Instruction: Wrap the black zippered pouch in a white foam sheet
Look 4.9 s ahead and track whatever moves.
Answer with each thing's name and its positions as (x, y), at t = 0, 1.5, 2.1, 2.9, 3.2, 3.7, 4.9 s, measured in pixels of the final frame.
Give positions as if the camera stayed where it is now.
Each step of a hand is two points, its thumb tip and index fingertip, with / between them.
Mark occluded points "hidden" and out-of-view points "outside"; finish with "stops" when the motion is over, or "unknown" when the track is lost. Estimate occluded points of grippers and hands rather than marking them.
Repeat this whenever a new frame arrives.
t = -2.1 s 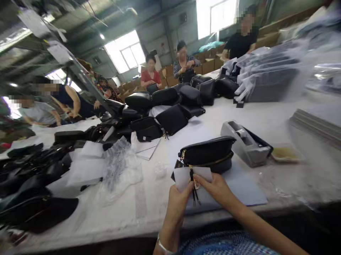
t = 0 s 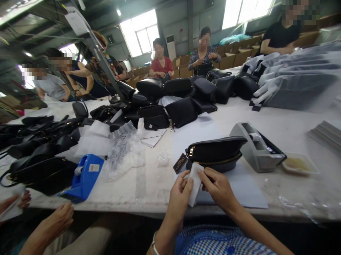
small white foam wrap: (194, 183) (195, 184) (196, 184) (196, 188) (197, 189) (197, 187) (196, 187)
left hand: (193, 180)/(193, 172) (202, 180)/(197, 180) (201, 183)/(197, 181) (201, 185)/(201, 183) (205, 186)/(196, 177) (204, 184)/(192, 172) (200, 197)/(195, 191)
right hand: (200, 173)/(204, 186) (281, 165)/(277, 168) (233, 189)/(229, 191) (206, 179)/(199, 176) (200, 181)/(195, 179) (201, 176)/(196, 176) (245, 174)/(239, 168)

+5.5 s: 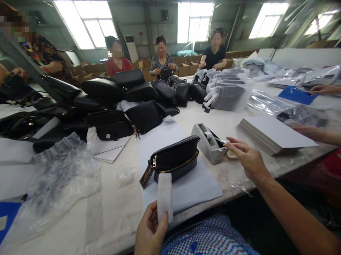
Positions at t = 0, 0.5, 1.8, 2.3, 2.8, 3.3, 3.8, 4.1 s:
left hand: (169, 211)/(164, 204) (167, 210)/(165, 203) (167, 214)/(166, 203) (170, 212)/(161, 196) (135, 178)/(124, 163) (129, 169)/(130, 162) (160, 217)/(164, 202) (155, 217)/(166, 204)
right hand: (227, 145)/(225, 144) (209, 180)/(208, 182) (171, 207)/(163, 210) (171, 198)/(163, 193) unknown

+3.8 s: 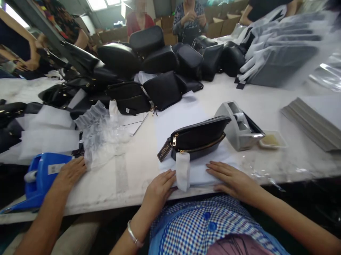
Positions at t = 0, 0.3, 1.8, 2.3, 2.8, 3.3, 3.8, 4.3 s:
black zippered pouch with hang tag: (199, 139) (199, 139) (199, 139) (199, 139) (204, 153) (209, 166) (202, 152) (189, 145)
small white foam wrap: (183, 171) (183, 171) hidden hidden hidden (180, 188) (160, 176) hidden
black leather pouch: (163, 91) (163, 91) hidden (161, 106) (85, 131) stops
right hand: (215, 186)/(205, 170) (219, 178)/(206, 173) unknown

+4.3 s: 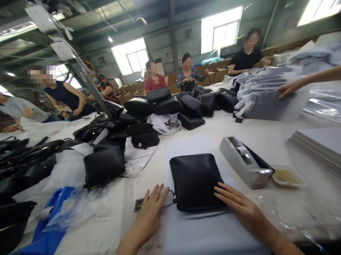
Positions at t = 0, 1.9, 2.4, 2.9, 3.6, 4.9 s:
black zippered pouch with hang tag: (197, 181) hidden hidden (201, 181) (204, 189) (202, 174)
large white foam sheet: (205, 214) (194, 154) (195, 153) (186, 148) (203, 172) (206, 170)
right hand: (233, 201)/(216, 194) (191, 143)/(189, 141) (193, 139)/(192, 140) (195, 140)/(193, 140) (224, 179)/(210, 178) (232, 254)/(221, 230)

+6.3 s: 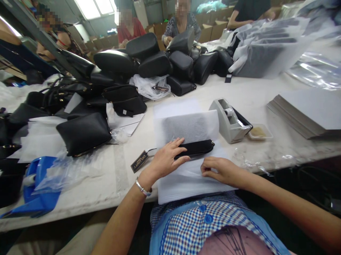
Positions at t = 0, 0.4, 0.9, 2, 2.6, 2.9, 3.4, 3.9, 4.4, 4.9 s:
black zippered pouch with hang tag: (188, 136) (189, 133) (187, 133) (187, 131) (186, 130) (187, 129) (185, 129) (186, 128) (185, 131) (186, 131)
left hand: (188, 159)/(188, 151) (181, 156)/(181, 155) (177, 143)/(180, 138) (182, 136)/(185, 131) (187, 143)/(192, 133) (187, 139)/(190, 131) (188, 141)/(190, 132) (188, 141)/(190, 131) (184, 142)/(186, 130) (146, 130)/(152, 125)
right hand: (203, 173)/(204, 175) (201, 154)/(200, 147) (201, 136)/(197, 136) (194, 129)/(195, 130) (242, 116)/(242, 115) (243, 121)/(239, 125) (256, 132)/(251, 133) (256, 139)/(252, 138) (200, 123)/(203, 124) (227, 105)/(228, 103)

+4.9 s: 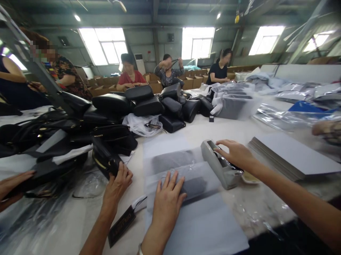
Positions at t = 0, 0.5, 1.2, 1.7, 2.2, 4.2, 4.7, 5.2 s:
black zippered pouch with hang tag: (178, 176) (178, 176) (178, 175) (176, 177) (178, 179) (175, 130) hidden hidden
large white foam sheet: (181, 175) (181, 176) (181, 174) (177, 177) (181, 178) (174, 131) hidden hidden
black pouch with gold zipper: (108, 159) (108, 159) (108, 159) (108, 159) (108, 159) (108, 159) (108, 159) (116, 166)
left hand: (134, 177)/(142, 169) (180, 194)/(183, 178) (182, 193)/(183, 177) (162, 181)/(167, 166) (160, 180)/(160, 163) (161, 154)/(161, 146) (93, 159)/(101, 141) (105, 153)/(108, 151)
right hand: (215, 149)/(216, 147) (235, 167)/(232, 167) (249, 191)/(244, 189) (202, 187)/(204, 187) (167, 175)/(169, 169) (192, 131)/(185, 123) unknown

